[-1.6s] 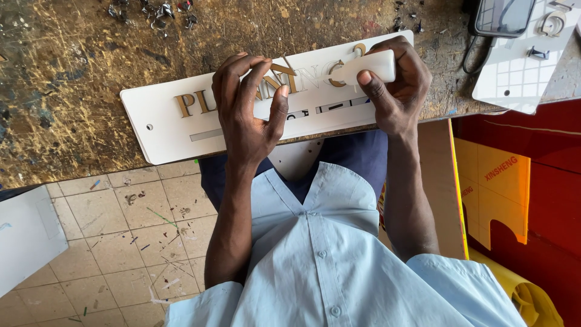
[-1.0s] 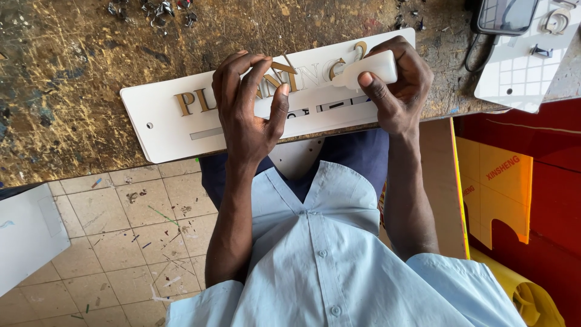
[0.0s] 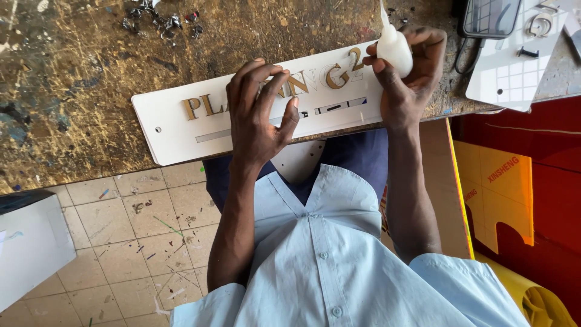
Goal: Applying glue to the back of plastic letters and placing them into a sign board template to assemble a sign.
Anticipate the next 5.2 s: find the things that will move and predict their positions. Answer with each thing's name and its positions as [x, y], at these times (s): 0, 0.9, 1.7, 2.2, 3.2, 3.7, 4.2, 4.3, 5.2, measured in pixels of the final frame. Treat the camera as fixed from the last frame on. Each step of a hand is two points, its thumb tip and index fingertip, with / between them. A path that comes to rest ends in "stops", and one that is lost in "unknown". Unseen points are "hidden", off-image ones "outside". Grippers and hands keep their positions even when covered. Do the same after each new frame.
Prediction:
white glue squeeze bottle: [394, 50] [355, 0] [355, 0] [355, 0] [355, 0] [355, 0] [355, 0] [355, 0] hidden
gold letter N: [296, 84] [301, 82] [306, 86] [306, 83] stops
left hand: [292, 98]/[289, 76] [296, 98]/[295, 74] [303, 99]/[297, 74] [302, 97]/[296, 70] [302, 91]/[297, 72] [300, 91]/[298, 73] stops
right hand: [378, 62]/[410, 45] [323, 86]/[328, 56] [312, 99]/[315, 73] [316, 92]/[316, 74] [314, 90]/[313, 70] [317, 87]/[316, 70] stops

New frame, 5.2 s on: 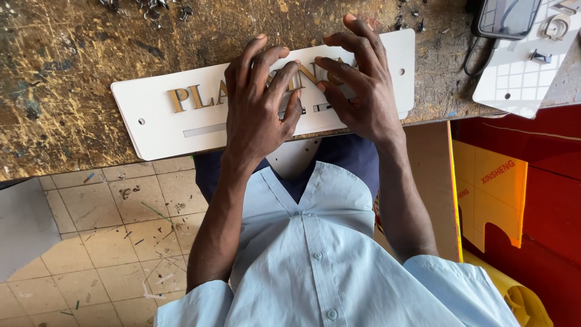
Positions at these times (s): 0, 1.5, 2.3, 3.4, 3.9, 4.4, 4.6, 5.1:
white glue squeeze bottle: hidden hidden hidden outside [420, 13] [429, 37] [415, 52] [413, 50]
gold letter G: [335, 74] [335, 74] [335, 74] [338, 67] [337, 65] [300, 69] stops
left hand: [294, 88]/[296, 64] [294, 87]/[296, 66] [288, 90]/[293, 59] [349, 83]/[334, 63] [345, 71]/[330, 54] [310, 79]/[298, 56] stops
right hand: [318, 79]/[317, 64] [324, 74]/[318, 61] [348, 69]/[341, 57] outside [413, 28]/outside [411, 53]/[433, 31] [415, 61]/[415, 47] [409, 56]/[410, 51]

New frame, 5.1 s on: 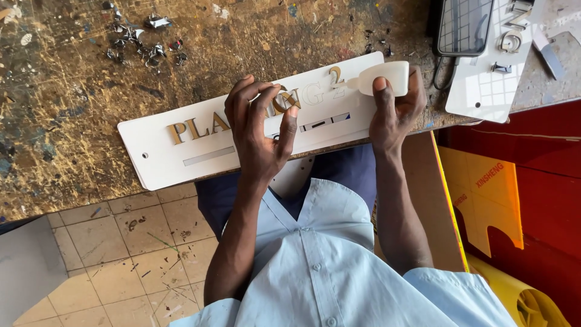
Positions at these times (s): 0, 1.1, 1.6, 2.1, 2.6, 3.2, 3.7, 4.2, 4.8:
white glue squeeze bottle: [381, 78] [377, 79] [371, 81] [363, 84] [364, 87] [369, 89] [373, 89] [381, 89] [381, 87]
right hand: [380, 83]/[382, 77] [377, 81]/[380, 81] [369, 83]/[376, 86] [361, 90]/[369, 88] [362, 93]/[368, 88] [367, 93]/[375, 91] [371, 94]/[381, 95] [380, 91]/[389, 95] [379, 87]/[386, 91]

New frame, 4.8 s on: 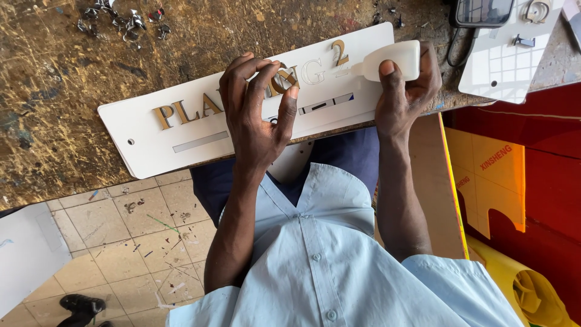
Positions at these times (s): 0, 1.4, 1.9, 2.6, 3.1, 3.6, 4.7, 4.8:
white glue squeeze bottle: [389, 62] [408, 58] [351, 85] outside [318, 9] stops
gold letter G: [282, 78] [280, 85] [243, 93] [259, 94] [266, 90] stops
white sign board: [252, 100] [245, 107] [199, 117] stops
left hand: [289, 89]/[280, 69] [287, 97]/[281, 72] [252, 107]/[246, 78] [265, 102]/[258, 79] [270, 100]/[258, 74] [272, 104]/[260, 76] [258, 101]/[255, 74] [258, 100]/[255, 75]
right hand: [389, 63]/[395, 67] [406, 52]/[423, 37] [341, 78]/[368, 52] [331, 7]/outside [273, 96]/[271, 70] [273, 100]/[269, 76] stops

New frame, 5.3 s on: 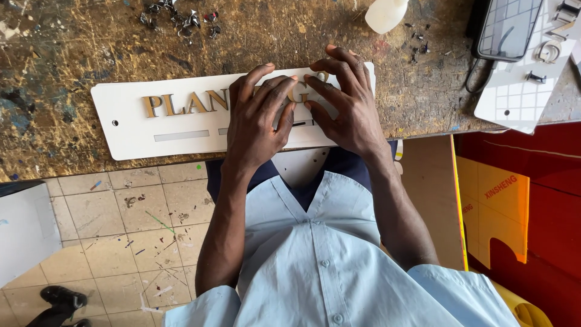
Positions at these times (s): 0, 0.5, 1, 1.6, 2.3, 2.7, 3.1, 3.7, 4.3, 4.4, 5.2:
right hand: [306, 99]/[304, 79] [307, 100]/[304, 81] [307, 100]/[305, 81] [316, 95]/[311, 79] [314, 95]/[311, 79] [314, 95]/[311, 80] [315, 96]/[311, 79] [314, 95]/[311, 79] [309, 98]/[307, 83] [309, 97]/[307, 84] [310, 96]/[310, 90]

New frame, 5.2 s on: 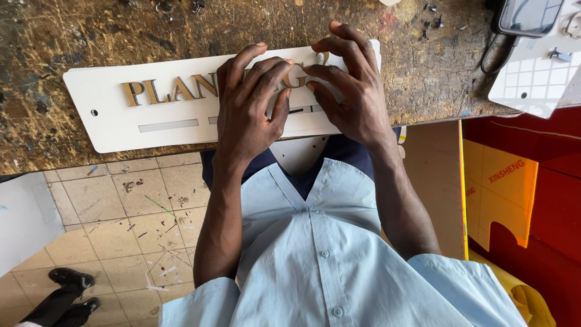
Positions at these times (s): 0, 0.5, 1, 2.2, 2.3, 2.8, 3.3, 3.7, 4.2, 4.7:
white glue squeeze bottle: [390, 2] [390, 2] [390, 2] [390, 2] [390, 2] [390, 2] [390, 2] outside [412, 39] [411, 47]
gold numeral 2: [323, 58] [323, 58] [323, 58] [323, 58] [323, 58] [323, 58] [323, 58] [322, 59] [284, 75] [298, 72]
left hand: [285, 85]/[291, 64] [285, 83]/[292, 65] [284, 82]/[292, 65] [282, 86]/[289, 62] [281, 88]/[288, 62] [275, 88]/[284, 61] [318, 82]/[316, 42] [329, 68]/[321, 23] [292, 87]/[283, 70] [308, 83]/[296, 64]
right hand: [309, 79]/[308, 72] [310, 77]/[306, 77] [309, 76]/[307, 76] [316, 74]/[312, 69] [317, 73]/[313, 69] [372, 62]/[364, 57] outside outside [402, 53]/[423, 38] [420, 46]/[418, 32]

